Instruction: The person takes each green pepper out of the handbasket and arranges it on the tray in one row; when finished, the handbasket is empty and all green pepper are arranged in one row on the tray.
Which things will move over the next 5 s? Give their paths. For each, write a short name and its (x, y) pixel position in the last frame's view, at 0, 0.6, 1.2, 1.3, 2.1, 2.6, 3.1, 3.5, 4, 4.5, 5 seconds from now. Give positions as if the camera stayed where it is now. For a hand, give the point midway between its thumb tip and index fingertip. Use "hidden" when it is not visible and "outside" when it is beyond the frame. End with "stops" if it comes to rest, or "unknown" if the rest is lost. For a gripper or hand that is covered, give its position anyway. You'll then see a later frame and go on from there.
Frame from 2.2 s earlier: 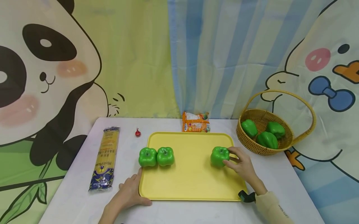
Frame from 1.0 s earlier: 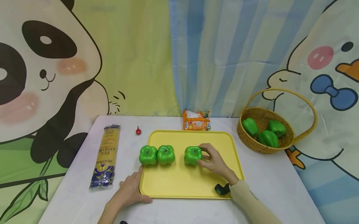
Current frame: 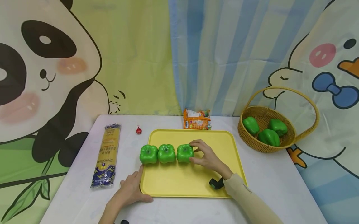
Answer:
right hand: (188, 153) (187, 152) (189, 152) (190, 152) (218, 141) (246, 124) (258, 114) (258, 111) (255, 110) (251, 111) (248, 115)

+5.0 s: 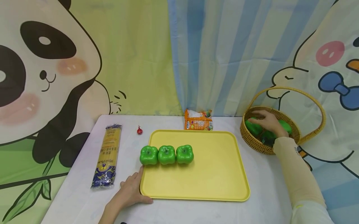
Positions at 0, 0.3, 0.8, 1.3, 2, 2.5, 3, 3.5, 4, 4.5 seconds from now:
green bell pepper: (254, 127) (254, 126) (253, 127) (255, 125) (261, 121) (250, 130) (232, 147) (221, 153) (213, 153) (212, 154)
right hand: (251, 116) (250, 118) (249, 122) (251, 120) (260, 115) (252, 126) (233, 143) (222, 152) (214, 153) (213, 156)

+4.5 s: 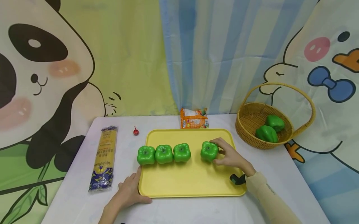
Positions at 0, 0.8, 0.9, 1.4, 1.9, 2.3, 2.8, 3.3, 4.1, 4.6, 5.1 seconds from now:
green bell pepper: (209, 151) (202, 151) (201, 151) stops
right hand: (209, 153) (203, 152) (203, 152) (201, 151) (201, 152) (201, 152) (200, 152) (199, 152) (214, 150) (233, 142) (251, 131)

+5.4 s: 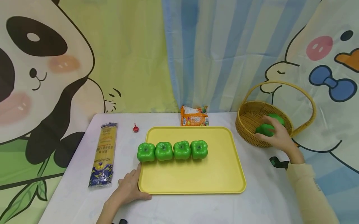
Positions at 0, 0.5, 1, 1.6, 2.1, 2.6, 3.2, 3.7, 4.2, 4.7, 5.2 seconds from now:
green bell pepper: (265, 131) (265, 132) (265, 131) (265, 131) (266, 130) (268, 123) (257, 122) (242, 129) (228, 141) (221, 144) (220, 149)
right hand: (260, 126) (265, 124) (264, 126) (262, 129) (263, 128) (266, 121) (257, 123) (244, 133) (229, 141) (222, 146) (221, 151)

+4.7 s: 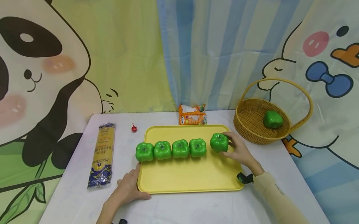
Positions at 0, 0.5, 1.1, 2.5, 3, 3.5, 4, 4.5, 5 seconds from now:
right hand: (220, 144) (219, 149) (218, 149) (214, 147) (214, 147) (216, 147) (224, 146) (240, 138) (265, 115)

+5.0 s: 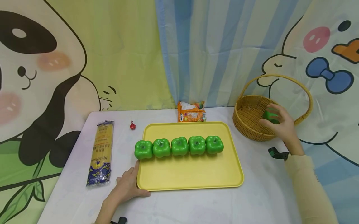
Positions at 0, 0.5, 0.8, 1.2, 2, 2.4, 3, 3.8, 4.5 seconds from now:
green bell pepper: (271, 116) (271, 116) (271, 116) (271, 116) (270, 117) (270, 118) (262, 112) (252, 110) (241, 123)
right hand: (264, 112) (270, 99) (271, 98) (270, 100) (268, 112) (268, 113) (259, 106) (250, 107) (238, 121)

